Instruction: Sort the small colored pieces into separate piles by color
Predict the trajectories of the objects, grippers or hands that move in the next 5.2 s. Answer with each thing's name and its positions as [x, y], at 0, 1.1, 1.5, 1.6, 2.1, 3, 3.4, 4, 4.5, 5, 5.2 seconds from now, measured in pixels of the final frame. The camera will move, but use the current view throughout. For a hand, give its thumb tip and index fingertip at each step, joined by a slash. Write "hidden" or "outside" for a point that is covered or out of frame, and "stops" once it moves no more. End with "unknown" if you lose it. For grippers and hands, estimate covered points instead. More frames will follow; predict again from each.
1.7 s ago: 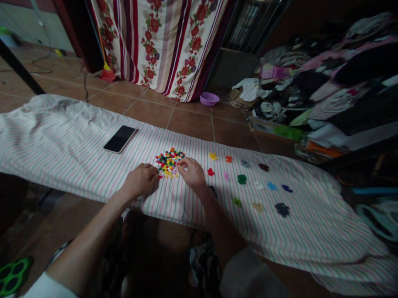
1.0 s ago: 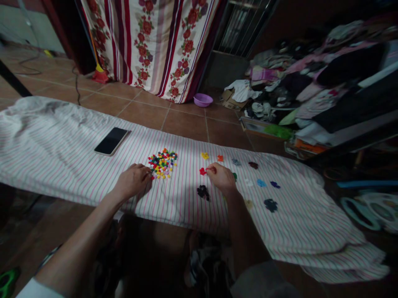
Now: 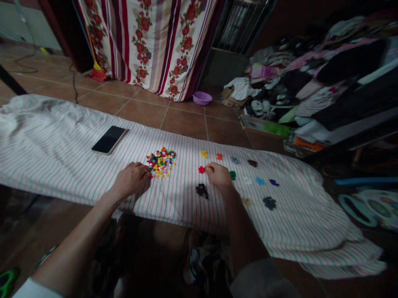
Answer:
small red piece: hidden hidden hidden hidden hidden hidden [156, 168] [184, 155] [205, 161] [202, 165] [202, 166]
right hand: [210, 169]/[204, 170] [161, 170]/[158, 170] [161, 168]/[157, 168] [160, 168]/[158, 168] [160, 168]/[157, 168] [158, 168]/[157, 168] [157, 167]/[157, 168] [184, 158]/[182, 157] [207, 163]/[204, 163] [207, 165]/[201, 165] [207, 165]/[201, 165]

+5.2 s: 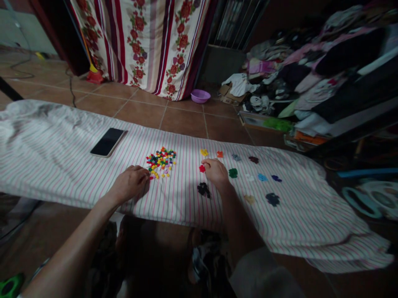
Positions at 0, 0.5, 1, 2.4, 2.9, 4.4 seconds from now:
small red piece: [152, 178] [152, 178] [152, 178] [149, 176] [173, 161] [199, 163]
left hand: [147, 176]/[149, 177] [138, 172]/[147, 169] [136, 172]/[147, 167] [133, 172]/[141, 167] [137, 171]/[138, 169] [139, 169]/[139, 169]
right hand: [207, 164]/[201, 164] [209, 163]/[203, 161] [210, 163]/[202, 159] [149, 177]/[147, 179] [175, 163]/[170, 162] [206, 165]/[197, 164]

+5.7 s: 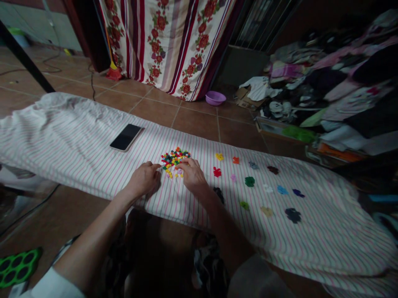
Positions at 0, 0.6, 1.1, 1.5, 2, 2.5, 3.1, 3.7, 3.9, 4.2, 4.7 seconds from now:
small red piece: hidden hidden hidden hidden [172, 165] [212, 160] [217, 167] hidden hidden hidden hidden
left hand: [157, 172]/[160, 167] [166, 174]/[170, 172] [158, 169]/[160, 168] [161, 165]/[162, 166] [160, 165]/[161, 165] [157, 166]/[158, 164] [158, 164]/[158, 163] [158, 164]/[158, 163] [157, 164]/[159, 163] [158, 166]/[162, 165] [158, 169]/[163, 168]
right hand: [184, 170]/[174, 169] [182, 169]/[172, 163] [174, 167]/[170, 167] [173, 167]/[170, 167] [176, 165]/[171, 166] [213, 162]/[210, 160] [221, 168]/[215, 168] [223, 169]/[214, 168] [223, 167]/[215, 166] [200, 164]/[192, 163] [173, 168]/[165, 166]

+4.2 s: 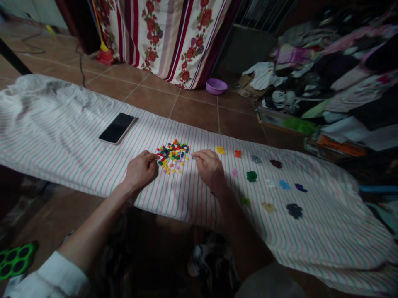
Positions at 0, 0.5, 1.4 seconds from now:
right hand: [200, 159]/[191, 157] [170, 163]/[161, 160] [165, 157]/[163, 159]

